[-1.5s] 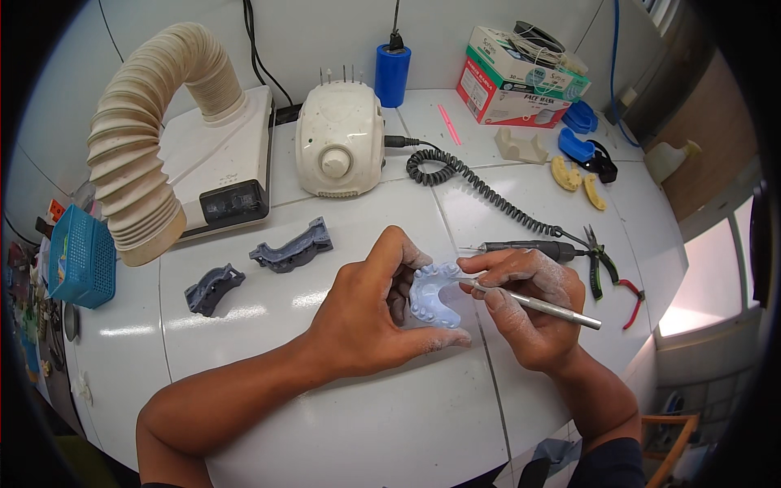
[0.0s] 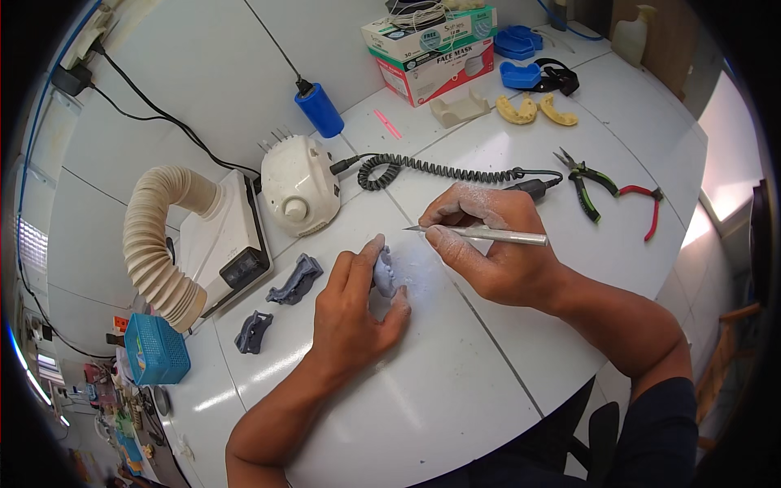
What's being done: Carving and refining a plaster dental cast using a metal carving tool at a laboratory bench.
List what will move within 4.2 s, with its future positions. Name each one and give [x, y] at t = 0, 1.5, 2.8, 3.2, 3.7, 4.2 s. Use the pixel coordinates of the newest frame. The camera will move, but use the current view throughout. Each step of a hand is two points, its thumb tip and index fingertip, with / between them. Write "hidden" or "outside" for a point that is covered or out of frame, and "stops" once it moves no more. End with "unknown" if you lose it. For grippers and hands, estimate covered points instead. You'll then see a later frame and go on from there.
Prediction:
light blue dental cast: [384, 272] [393, 278] [391, 278] [392, 280] [394, 281] [370, 255]
left hand: [395, 294]/[378, 238] [414, 325]/[399, 247] [414, 323]/[399, 251] [418, 334]/[399, 249] [420, 336]/[400, 251] [409, 289]/[372, 229]
right hand: [436, 237]/[434, 225] [445, 250]/[436, 242] [441, 256]/[438, 248] [444, 254]/[438, 247] [450, 251]/[443, 240] [450, 243]/[452, 235]

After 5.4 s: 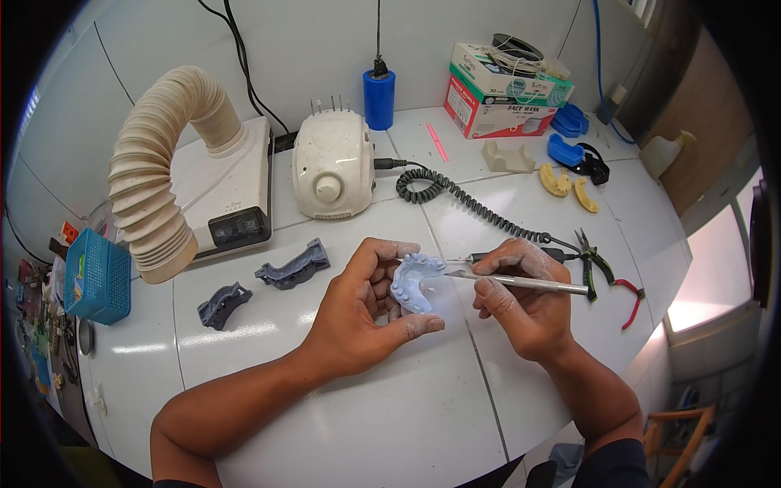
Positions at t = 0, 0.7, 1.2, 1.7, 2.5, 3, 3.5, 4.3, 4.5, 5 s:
light blue dental cast: [412, 279] [406, 269] [411, 273] [415, 282] [421, 285] [422, 289] stops
metal carving knife: [516, 282] [520, 275] [515, 270] stops
left hand: [438, 326]/[415, 253] [426, 306]/[411, 251] [424, 292]/[418, 255] [438, 322]/[418, 260] [435, 333]/[431, 257] [438, 336]/[433, 262] [441, 334]/[435, 263] [440, 340]/[436, 264] stops
right hand: [478, 283]/[482, 272] [485, 275]/[487, 267] [487, 269]/[485, 268] [483, 263]/[484, 270] [503, 256]/[483, 259] [501, 261]/[481, 258] stops

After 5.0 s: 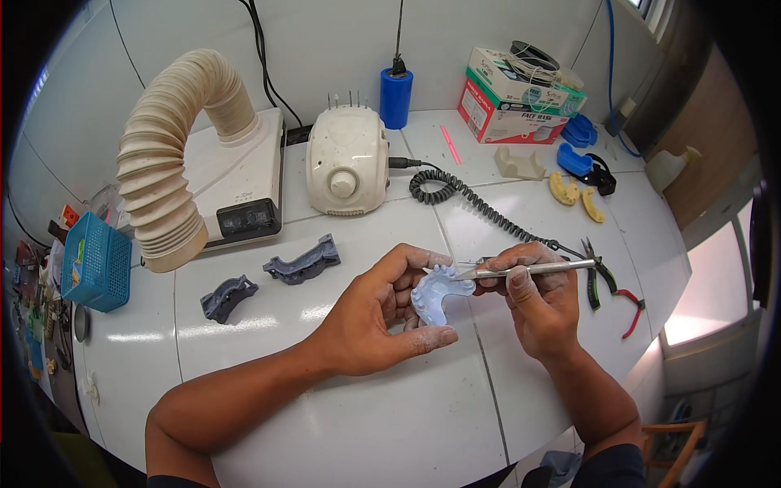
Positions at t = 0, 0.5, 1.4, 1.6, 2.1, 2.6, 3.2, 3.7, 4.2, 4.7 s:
metal carving knife: [522, 270] [521, 269] [526, 307] [519, 316] [515, 319] [504, 327] stops
left hand: [450, 342]/[448, 267] [450, 341]/[448, 266] [450, 350]/[429, 279] [454, 347]/[429, 279] [449, 347]/[442, 265] [444, 330]/[443, 275] stops
right hand: [512, 268]/[493, 264] [511, 269]/[492, 263] [481, 313]/[500, 294] [476, 317]/[499, 299] [483, 318]/[485, 301] [475, 321]/[480, 307] [472, 327]/[476, 315] [471, 326]/[475, 314] stops

